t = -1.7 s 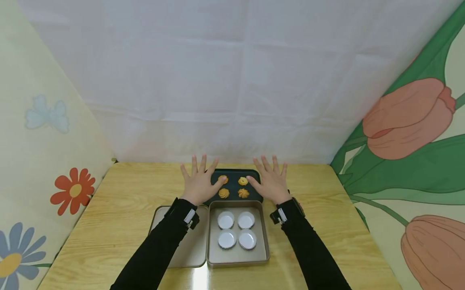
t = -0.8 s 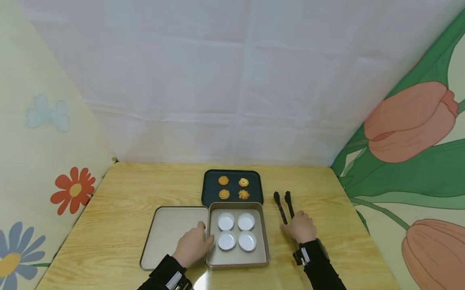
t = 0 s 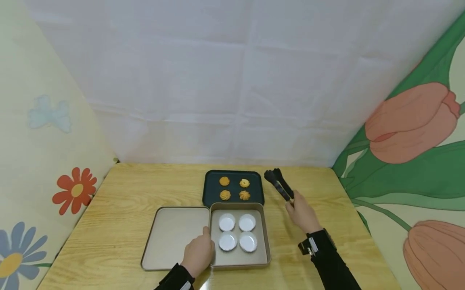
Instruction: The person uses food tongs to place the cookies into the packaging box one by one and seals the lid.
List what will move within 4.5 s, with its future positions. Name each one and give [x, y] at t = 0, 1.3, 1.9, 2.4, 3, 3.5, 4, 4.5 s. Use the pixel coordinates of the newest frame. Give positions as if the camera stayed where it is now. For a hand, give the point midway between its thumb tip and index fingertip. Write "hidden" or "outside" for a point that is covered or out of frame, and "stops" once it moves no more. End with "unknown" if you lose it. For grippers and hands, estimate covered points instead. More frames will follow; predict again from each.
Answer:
black-tipped food tongs: [288, 196] [266, 186] [262, 201] [254, 224] [254, 223] [263, 205] [270, 196] [267, 196]
pale yellow swirl cookie: [244, 183] [245, 181] [232, 191] [227, 220] stops
right hand: [282, 200] [254, 187] [252, 201] [244, 225] [243, 225] [254, 206] [260, 197] [259, 198]

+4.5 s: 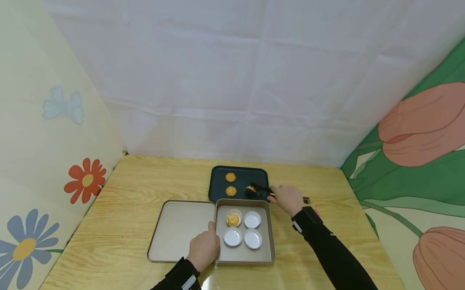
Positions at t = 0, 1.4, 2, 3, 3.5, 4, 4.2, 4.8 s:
black-tipped food tongs: [273, 195] [266, 230] [263, 236] [264, 190] [255, 188] stops
golden star-shaped cookie: [251, 189] [233, 225] [233, 234] [232, 239] stops
golden ridged round cookie: [231, 191] [231, 191] [231, 191] [231, 191] [231, 191] [231, 189] [230, 189] [219, 187]
right hand: [264, 196] [258, 233] [253, 238] [255, 192] [244, 190] stops

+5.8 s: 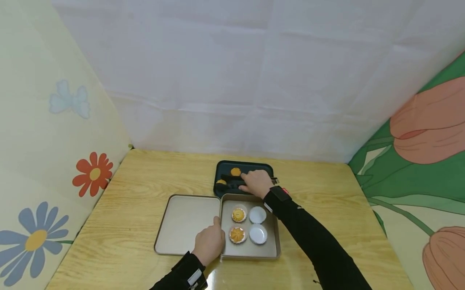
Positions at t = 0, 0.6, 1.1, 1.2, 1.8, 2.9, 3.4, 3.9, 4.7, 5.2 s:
black-tipped food tongs: [246, 181] [248, 182] [285, 205] [289, 211] [287, 217] [263, 172] [255, 171] [253, 171] [271, 178] [295, 235]
golden ridged round cookie: [222, 183] [224, 180] [253, 197] [256, 204] [257, 213] stops
orange round cookie: [235, 172] [235, 172] [235, 172] [235, 172] [235, 172] [235, 172] [235, 170] [234, 170] [240, 170] [258, 229]
right hand: [236, 186] [239, 184] [276, 206] [280, 213] [279, 219] [254, 176] [246, 174] [245, 176] [262, 181] [286, 238]

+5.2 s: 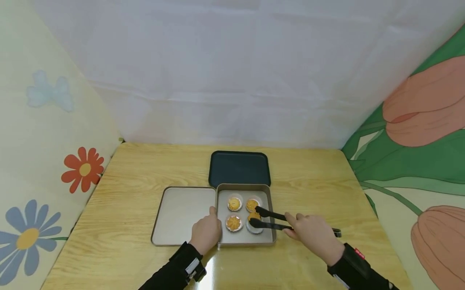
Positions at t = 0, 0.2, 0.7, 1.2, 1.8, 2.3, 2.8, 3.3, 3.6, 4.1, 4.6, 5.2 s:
black-tipped food tongs: [290, 223] [287, 227] [287, 226] [294, 215] [303, 206] [298, 208] stops
square metal lid: [185, 215] [185, 215] [185, 215] [185, 215] [185, 215] [185, 215] [185, 215] [185, 215] [185, 215] [185, 215] [181, 214] [184, 184]
left hand: [208, 216] [208, 216] [208, 215] [208, 216] [208, 216] [208, 216] [208, 216] [209, 216] [197, 224] [202, 246] [199, 241] [168, 195]
right hand: [281, 226] [278, 230] [278, 228] [283, 214] [299, 206] [293, 210] [293, 213] [293, 213] [298, 205] [294, 202] [290, 202] [260, 195]

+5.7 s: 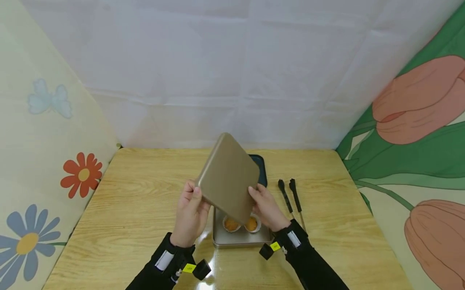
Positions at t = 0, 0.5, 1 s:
square metal lid: [228, 179] [246, 193] [243, 212]
left hand: [192, 190] [210, 195] [210, 216]
right hand: [244, 185] [265, 183] [260, 202]

